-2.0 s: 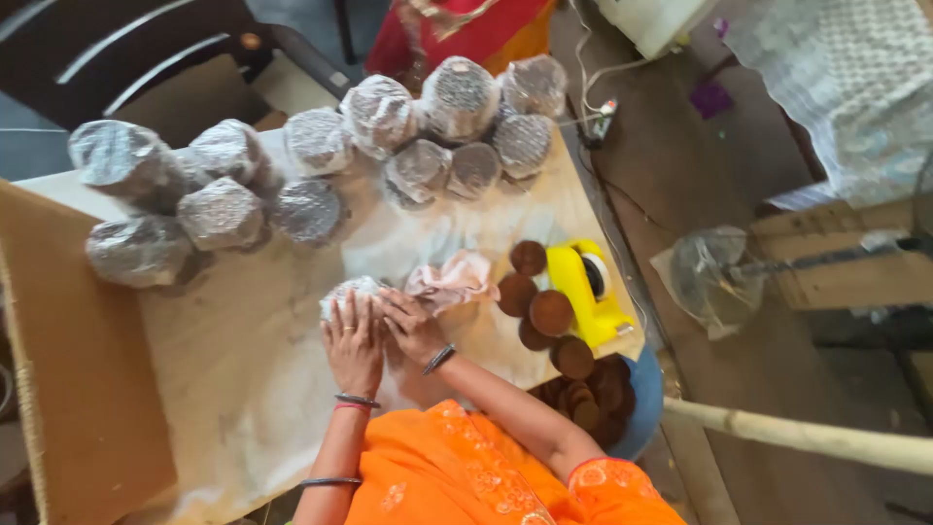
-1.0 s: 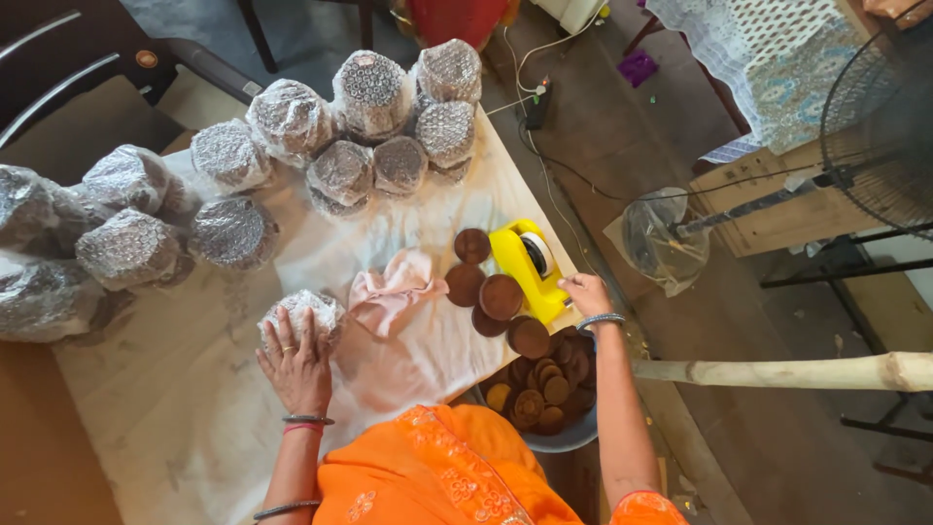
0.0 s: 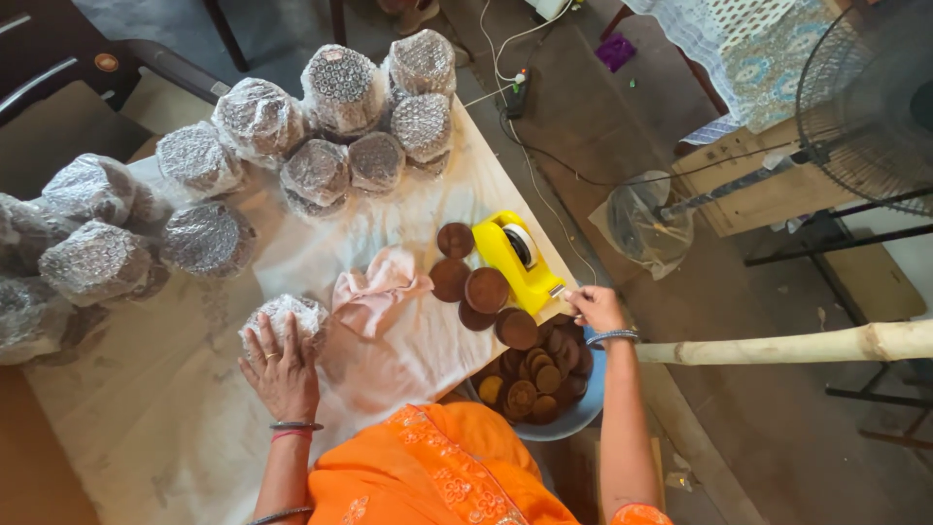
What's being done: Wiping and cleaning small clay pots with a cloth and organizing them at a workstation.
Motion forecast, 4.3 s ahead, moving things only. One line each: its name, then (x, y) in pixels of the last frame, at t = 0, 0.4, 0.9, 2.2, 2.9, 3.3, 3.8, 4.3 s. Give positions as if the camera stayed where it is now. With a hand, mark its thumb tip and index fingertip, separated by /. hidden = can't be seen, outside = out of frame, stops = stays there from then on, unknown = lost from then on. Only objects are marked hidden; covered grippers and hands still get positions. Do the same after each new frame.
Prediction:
left hand: (308, 340)/(289, 314) (308, 340)/(290, 314) (311, 343)/(291, 319) (305, 347)/(280, 322) (307, 347)/(282, 322) (306, 347)/(283, 321) (303, 350)/(282, 323) (275, 358)/(256, 337)
right hand: (567, 293)/(567, 301) (566, 299)/(563, 303) (572, 291)/(575, 299) (390, 336)/(398, 344) (310, 329)/(323, 324) (313, 335)/(319, 331) (328, 331)/(343, 337) (344, 319)/(348, 320)

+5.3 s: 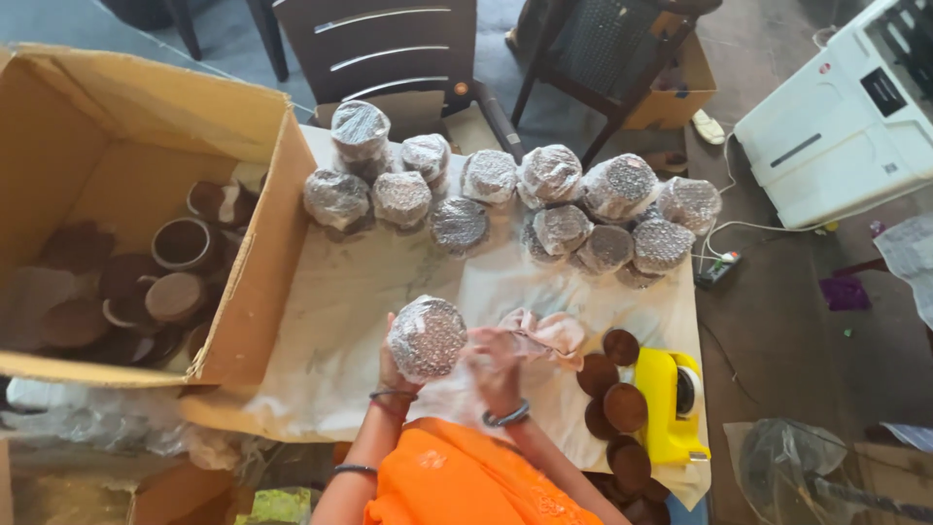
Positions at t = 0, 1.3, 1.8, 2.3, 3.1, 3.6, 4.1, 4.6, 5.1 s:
wide bubble-wrapped clay pot: (427, 338) (456, 329) (458, 332) (458, 331) (459, 336) stops
pale bubble-wrapped clay pot: (401, 198) (401, 198) (401, 198) (401, 198) (401, 198) (401, 198) (407, 188) (408, 183) (431, 192)
left hand: (390, 315)/(429, 306) (439, 318)/(445, 319) (442, 320)/(446, 316) (438, 319)/(445, 314) (439, 327)/(447, 326) (438, 331)/(447, 326) (440, 334)/(445, 332) (442, 329)/(448, 330) (438, 328)/(445, 325)
right hand: (464, 355)/(469, 336) (483, 328)/(482, 325) (479, 339)/(484, 331) (481, 338)/(484, 332) (490, 311)/(497, 304) (455, 205)/(459, 205) (424, 204)/(442, 198) (418, 202)/(440, 193) (445, 210)/(452, 210)

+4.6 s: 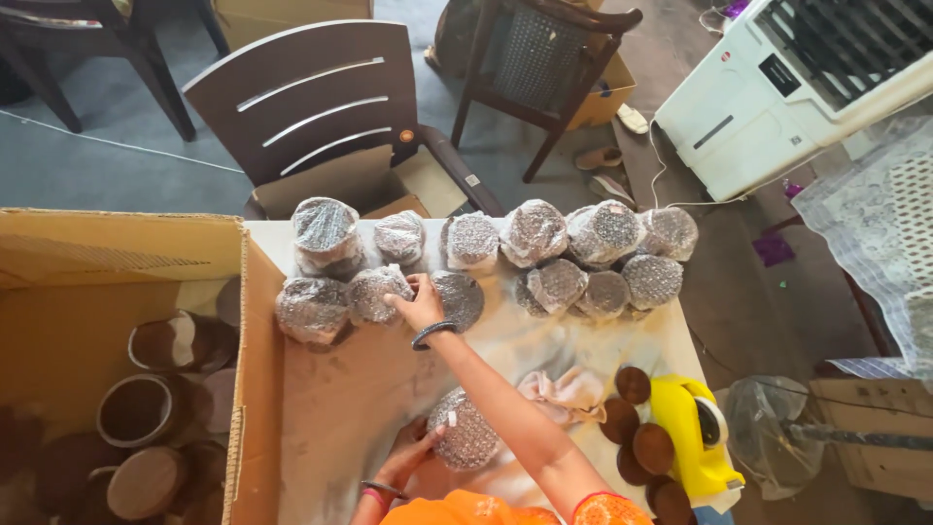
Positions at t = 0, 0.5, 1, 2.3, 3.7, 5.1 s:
wide bubble-wrapped clay pot: (465, 429) (461, 430) (461, 427) (459, 422) (461, 421) (445, 417)
pale bubble-wrapped clay pot: (379, 295) (406, 298) (594, 291) (604, 281) (564, 269) (553, 273)
left hand: (441, 428)/(445, 421) (437, 427)/(440, 415) (434, 423)/(439, 415) (434, 420)/(438, 412) (437, 420)/(441, 414) (419, 425)/(423, 425)
right hand: (386, 296)/(407, 278) (419, 299)/(424, 293) (606, 299)/(608, 297) (622, 282)/(624, 286) (586, 260)/(589, 258) (385, 326)/(379, 270)

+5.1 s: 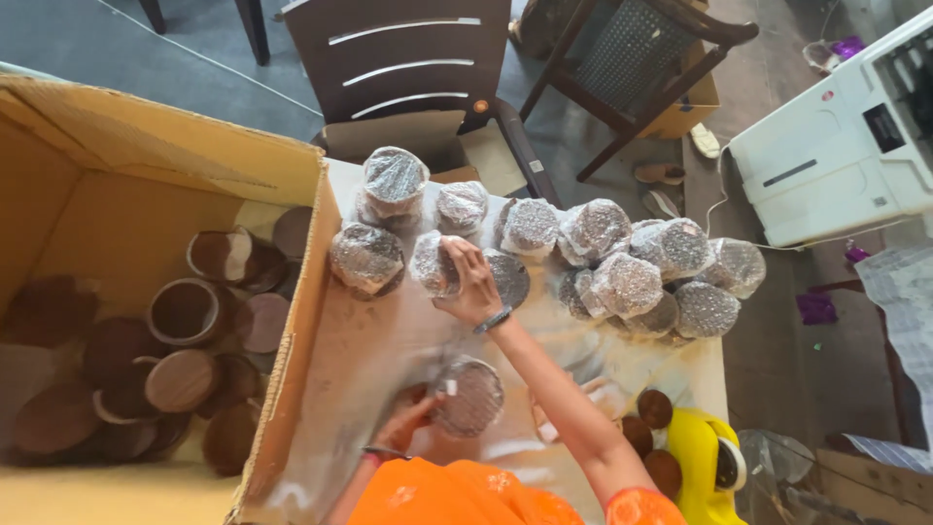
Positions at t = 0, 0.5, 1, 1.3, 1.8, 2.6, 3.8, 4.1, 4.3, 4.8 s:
wide bubble-wrapped clay pot: (466, 397) (421, 369) (440, 293) (443, 285) (444, 281) (426, 295) (436, 288) stops
pale bubble-wrapped clay pot: (627, 284) (627, 284) (627, 284) (627, 284) (627, 284) (627, 284) (628, 276) (621, 279) (562, 275) (537, 277)
small dark bubble-wrapped clay pot: (437, 264) (447, 284) (517, 255) (517, 278) (521, 291) (439, 268) (448, 266) stops
left hand: (440, 398)/(443, 399) (387, 376)/(392, 379) (407, 302)/(414, 304) (429, 293)/(418, 294) (452, 304)/(441, 304) (423, 299)/(412, 291) (422, 353)/(427, 355) stops
right hand: (431, 296)/(440, 239) (439, 306)/(435, 263) (495, 281)/(533, 240) (497, 301)/(537, 260) (504, 314)/(543, 277) (439, 299)/(436, 249) (584, 282)/(646, 257) (584, 285)/(642, 265) (527, 290)/(575, 258) (505, 296)/(558, 255)

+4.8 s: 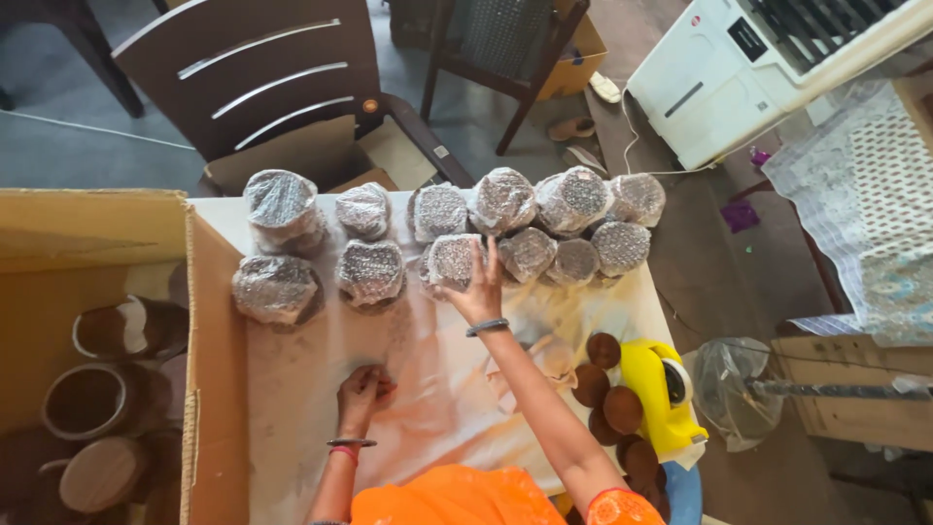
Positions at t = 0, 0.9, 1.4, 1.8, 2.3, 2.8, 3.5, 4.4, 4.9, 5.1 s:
pink cloth: (534, 373) (479, 397) (475, 388) (418, 521) (528, 427) (513, 406) (495, 399) (499, 406) (503, 408) (511, 409)
brown clay pot: (88, 403) (88, 403) (88, 403) (88, 403) (88, 403) (88, 403) (106, 384) (78, 367) (273, 382) (402, 367)
left hand: (375, 370)/(382, 372) (414, 415)/(399, 392) outside/(428, 508) outside outside outside (160, 402)/(149, 394) (3, 382)/(17, 368) (281, 393)/(283, 367) (408, 372)/(412, 353)
right hand: (436, 289)/(475, 236) (476, 404)/(478, 378) (470, 379)/(470, 360) (427, 500)/(407, 497) (520, 406)/(512, 387) (517, 391)/(514, 373) (509, 387)/(509, 370) (506, 390)/(509, 375) (499, 394)/(500, 378) (504, 394)/(502, 383)

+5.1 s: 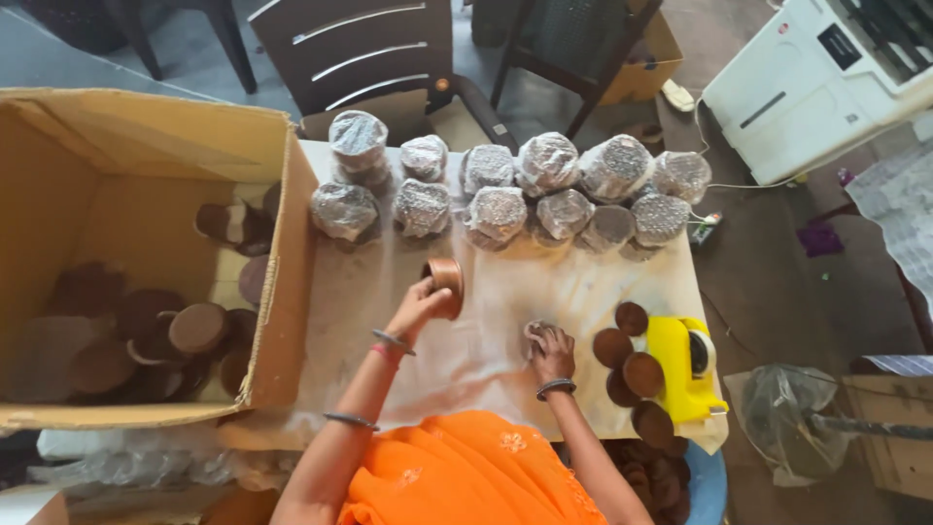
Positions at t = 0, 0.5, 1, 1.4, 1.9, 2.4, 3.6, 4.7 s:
pink cloth: (536, 335) (479, 313) (454, 290) (466, 308) (477, 293) (490, 326) (487, 308) (486, 301)
brown clay pot: (443, 287) (466, 298) (453, 314) (463, 309) (471, 328) (481, 318) (474, 323) (478, 334)
left hand: (447, 292)/(453, 279) (473, 325)/(479, 305) (461, 345)/(463, 332) (461, 352)/(464, 343) (474, 358)/(478, 343) (489, 346)/(492, 324) (488, 352)/(486, 345) (486, 352)/(484, 341)
right hand: (535, 340)/(533, 329) (472, 330)/(469, 314) (455, 293)/(458, 284) (468, 327)/(468, 311) (476, 286)/(479, 288) (485, 341)/(488, 323) (487, 320)/(485, 300) (487, 299)/(489, 293)

